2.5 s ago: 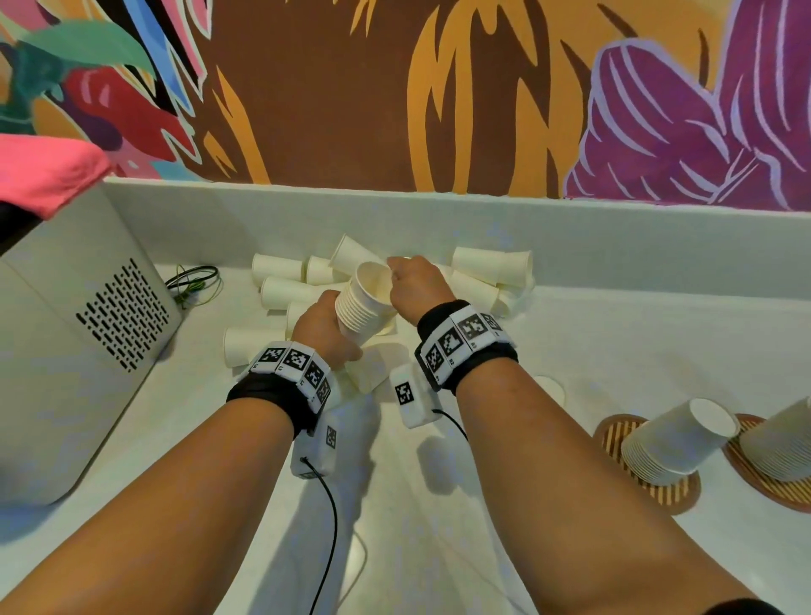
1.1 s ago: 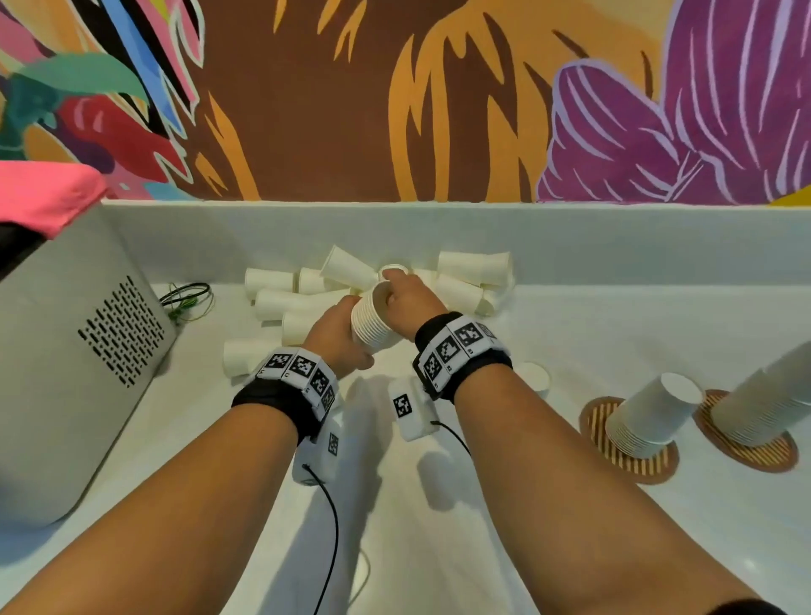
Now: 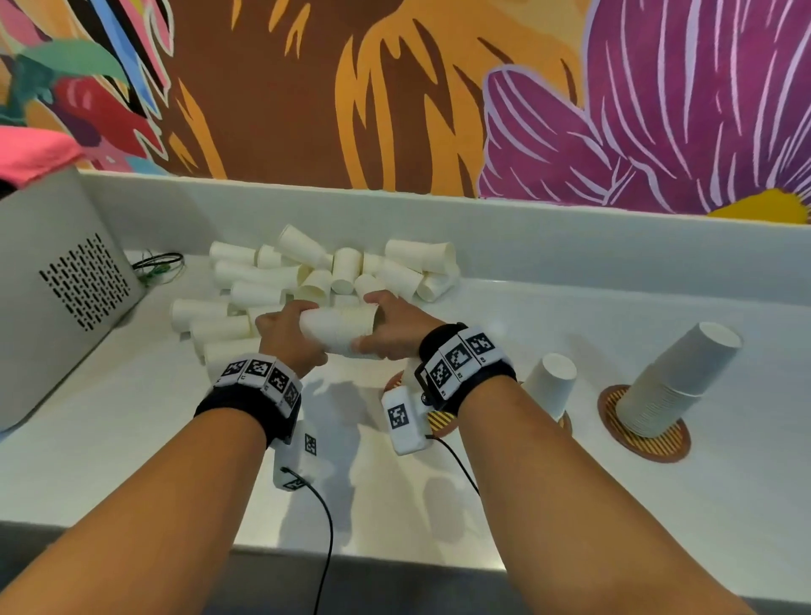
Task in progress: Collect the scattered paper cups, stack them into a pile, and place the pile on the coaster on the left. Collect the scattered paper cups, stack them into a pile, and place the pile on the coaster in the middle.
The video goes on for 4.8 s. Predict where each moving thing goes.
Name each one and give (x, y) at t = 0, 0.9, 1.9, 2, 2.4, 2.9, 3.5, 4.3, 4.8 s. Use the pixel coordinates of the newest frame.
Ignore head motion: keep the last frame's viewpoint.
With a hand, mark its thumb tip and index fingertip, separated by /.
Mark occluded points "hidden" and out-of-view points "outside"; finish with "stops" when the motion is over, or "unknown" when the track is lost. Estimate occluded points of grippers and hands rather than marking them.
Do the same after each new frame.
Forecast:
stack of white paper cups: (338, 328) (465, 294) (578, 358) (576, 365) (560, 376) (556, 368) (556, 364) stops
left hand: (317, 354)/(313, 312) (471, 326)/(426, 268) (560, 387)/(548, 339) (557, 393)/(546, 347) (543, 410)/(522, 370) (538, 404)/(518, 369) (538, 400)/(515, 366) (536, 418)/(518, 406) (485, 397)/(491, 388)
right hand: (352, 344)/(368, 298) (451, 353)/(474, 325) (541, 404)/(554, 364) (541, 411)/(557, 371) (535, 429)/(551, 392) (536, 421)/(550, 393) (536, 417)/(550, 390) (568, 413)/(578, 423) (526, 389)/(527, 398)

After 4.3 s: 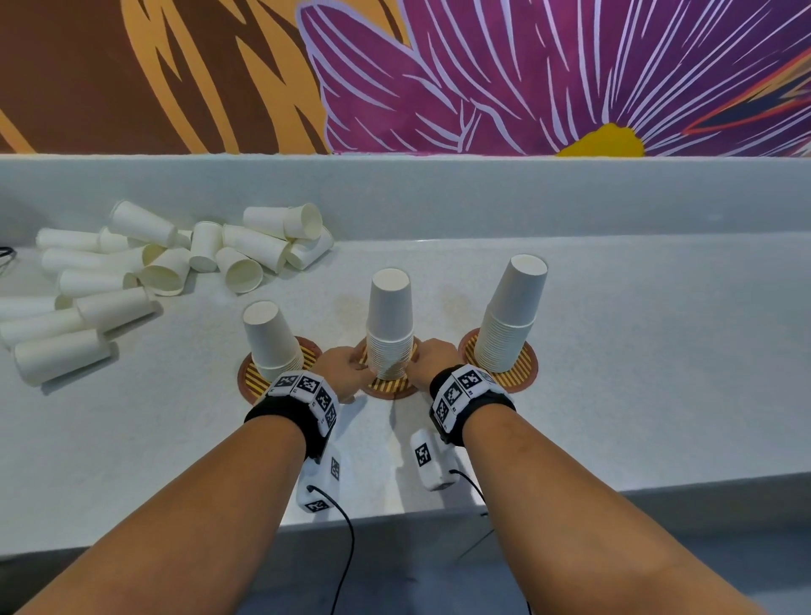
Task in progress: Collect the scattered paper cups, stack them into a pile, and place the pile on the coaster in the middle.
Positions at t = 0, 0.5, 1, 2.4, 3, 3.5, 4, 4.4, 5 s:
white paper cup: (239, 269) (239, 269) (239, 269) (239, 269) (239, 275) (239, 280) (235, 284) (202, 251) hidden
white paper cup: (283, 222) (283, 222) (283, 222) (283, 222) (283, 222) (283, 222) (283, 222) (283, 222) (261, 258)
left hand: (380, 369)/(370, 361) (317, 356)/(325, 346) (199, 321)/(207, 310) (123, 259)/(132, 245) (163, 272)/(165, 234) (164, 269)/(160, 239) (157, 279)/(156, 245) (157, 283)/(157, 250) (164, 275)/(159, 249)
right hand: (411, 360)/(418, 368) (352, 341)/(359, 351) (251, 292)/(258, 306) (193, 277)/(209, 267) (192, 234)/(190, 227) (234, 269)/(243, 256) (219, 276)/(232, 259) (190, 232)/(181, 199) (248, 266)/(259, 256)

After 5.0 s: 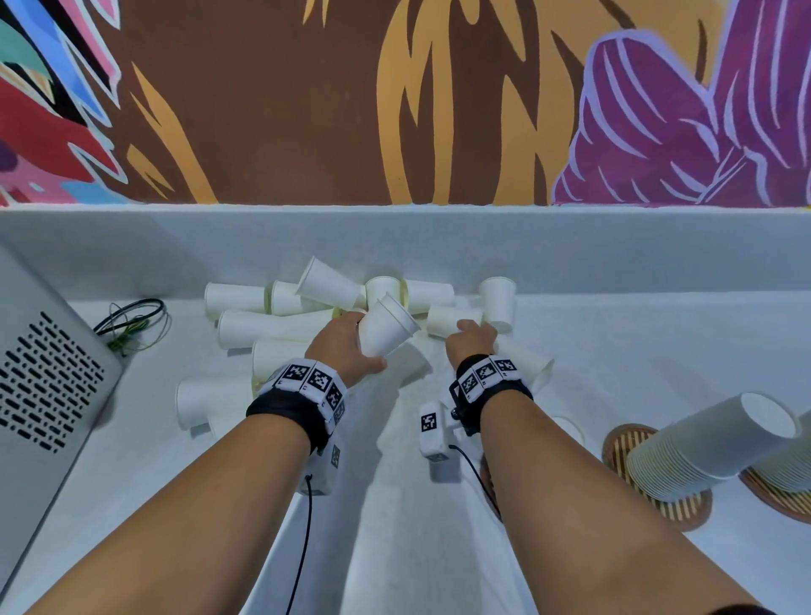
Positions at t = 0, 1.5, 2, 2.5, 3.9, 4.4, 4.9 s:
stack of white paper cups: (387, 327) (428, 315) (440, 315) (413, 323) (388, 300) stops
white paper cup: (498, 303) (498, 303) (498, 303) (503, 288) (479, 294) (465, 293) (445, 282)
left hand: (388, 363)/(369, 325) (430, 356)/(402, 319) (441, 355)/(415, 318) (411, 362)/(388, 327) (397, 331)/(370, 308) stops
right hand: (461, 341)/(460, 324) (489, 279)/(480, 274) unknown

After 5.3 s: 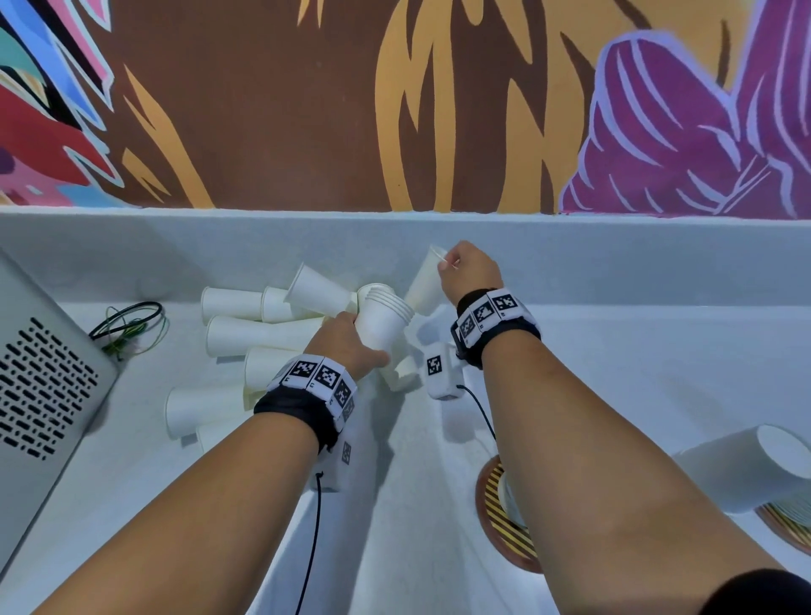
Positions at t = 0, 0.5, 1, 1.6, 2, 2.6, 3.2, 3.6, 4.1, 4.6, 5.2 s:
stack of white paper cups: (383, 320) (353, 317) (317, 329) (319, 331) (298, 332) (306, 337) (318, 323) stops
white paper cup: (403, 368) (392, 362) (382, 356) (340, 285) hidden hidden hidden hidden hidden hidden hidden
white paper cup: (318, 292) (318, 292) (318, 292) (318, 292) (318, 292) (365, 293) hidden hidden hidden hidden hidden
white paper cup: (384, 303) (384, 303) (384, 303) (384, 303) (384, 303) (395, 301) (407, 299) (374, 294) hidden hidden hidden
white paper cup: hidden hidden (347, 363) (347, 363) (347, 363) (347, 363) (347, 363) (347, 363) (374, 314) (366, 318) (367, 324)
left hand: (387, 359)/(359, 332) (366, 357)/(333, 330) (317, 375)/(290, 337) (318, 374)/(291, 337) (300, 375)/(273, 349) (293, 379)/(276, 347) (312, 368)/(289, 332) (306, 370)/(290, 340) (311, 370)/(289, 337) (306, 365)/(283, 331) (302, 369)/(282, 334)
right hand: (446, 261)/(448, 267) (382, 284)/(367, 288) (383, 360)/(386, 336) (363, 257)/(357, 247) (364, 334)/(354, 334) (397, 272)/(394, 291) (384, 319)/(377, 307) (396, 291)/(393, 256) (384, 309)/(377, 287) (374, 333)/(377, 307) (378, 297)/(384, 304)

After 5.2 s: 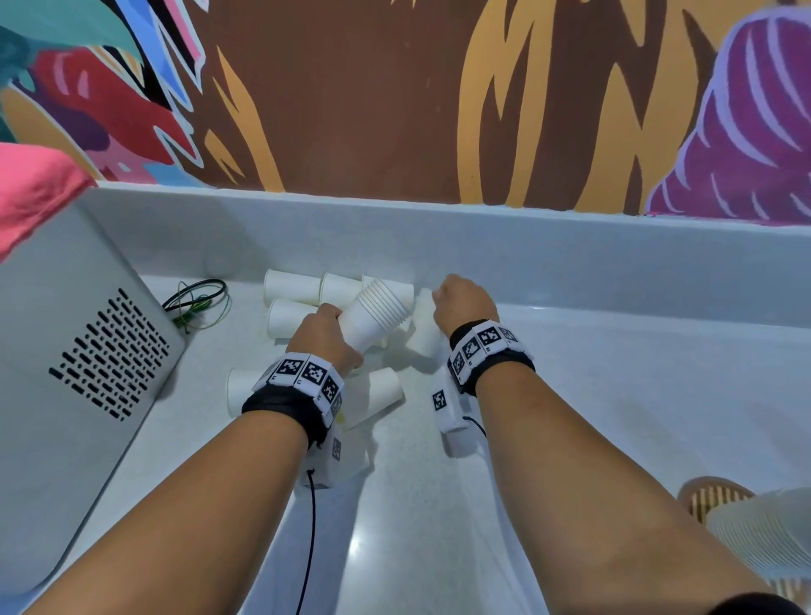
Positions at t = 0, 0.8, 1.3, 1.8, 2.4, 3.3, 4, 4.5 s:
stack of white paper cups: (374, 316) (330, 328) (329, 339) (326, 339) (335, 350) (382, 356) (490, 410) (540, 401)
white paper cup: (374, 393) (374, 393) (369, 393) (359, 397) (400, 318) hidden hidden hidden
left hand: (360, 359)/(342, 323) (323, 380)/(297, 345) (323, 392)/(296, 354) (318, 392)/(292, 353) (322, 405)/(299, 361) (352, 396)/(337, 339) (484, 407)/(429, 374) (582, 429)/(498, 377)
right hand: (440, 293)/(444, 300) (400, 355)/(380, 342) (390, 417)/(375, 361) (357, 426)/(347, 363) (414, 290)/(419, 297) (390, 390)/(412, 320) (516, 468)/(545, 381) (554, 482)/(586, 404)

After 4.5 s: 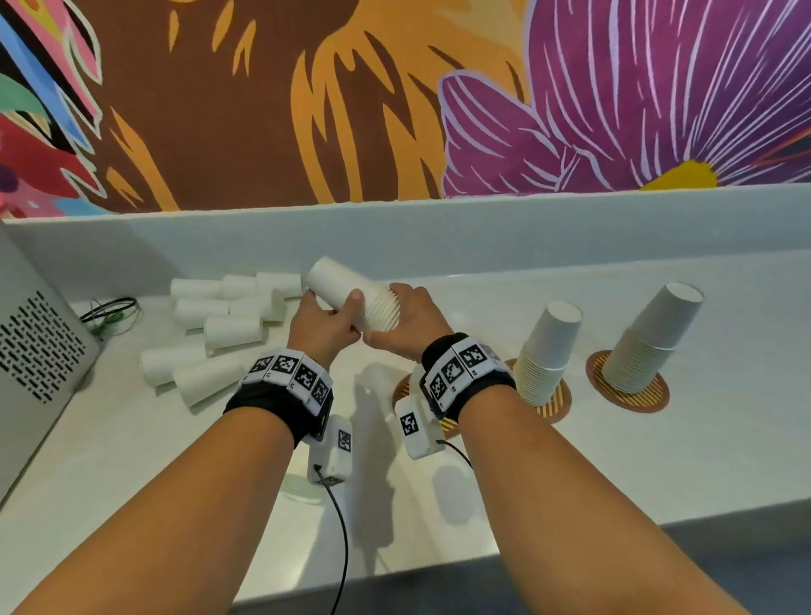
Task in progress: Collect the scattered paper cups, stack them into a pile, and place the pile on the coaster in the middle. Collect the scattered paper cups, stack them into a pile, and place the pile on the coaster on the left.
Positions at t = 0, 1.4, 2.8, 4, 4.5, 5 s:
stack of white paper cups: (354, 294) (565, 299) (554, 317) stops
white paper cup: (302, 476) (302, 476) (302, 476) (277, 458) (273, 455) (254, 410)
left hand: (362, 290)/(331, 290) (566, 315)/(544, 288) (503, 380)/(495, 368) (218, 451)/(225, 423) (212, 446)/(215, 425) (214, 440)/(197, 415)
right hand: (363, 335)/(386, 294) (557, 343)/(568, 303) (543, 377)/(544, 385) (296, 432)/(277, 413) (278, 491)/(259, 433) (262, 430)/(254, 386)

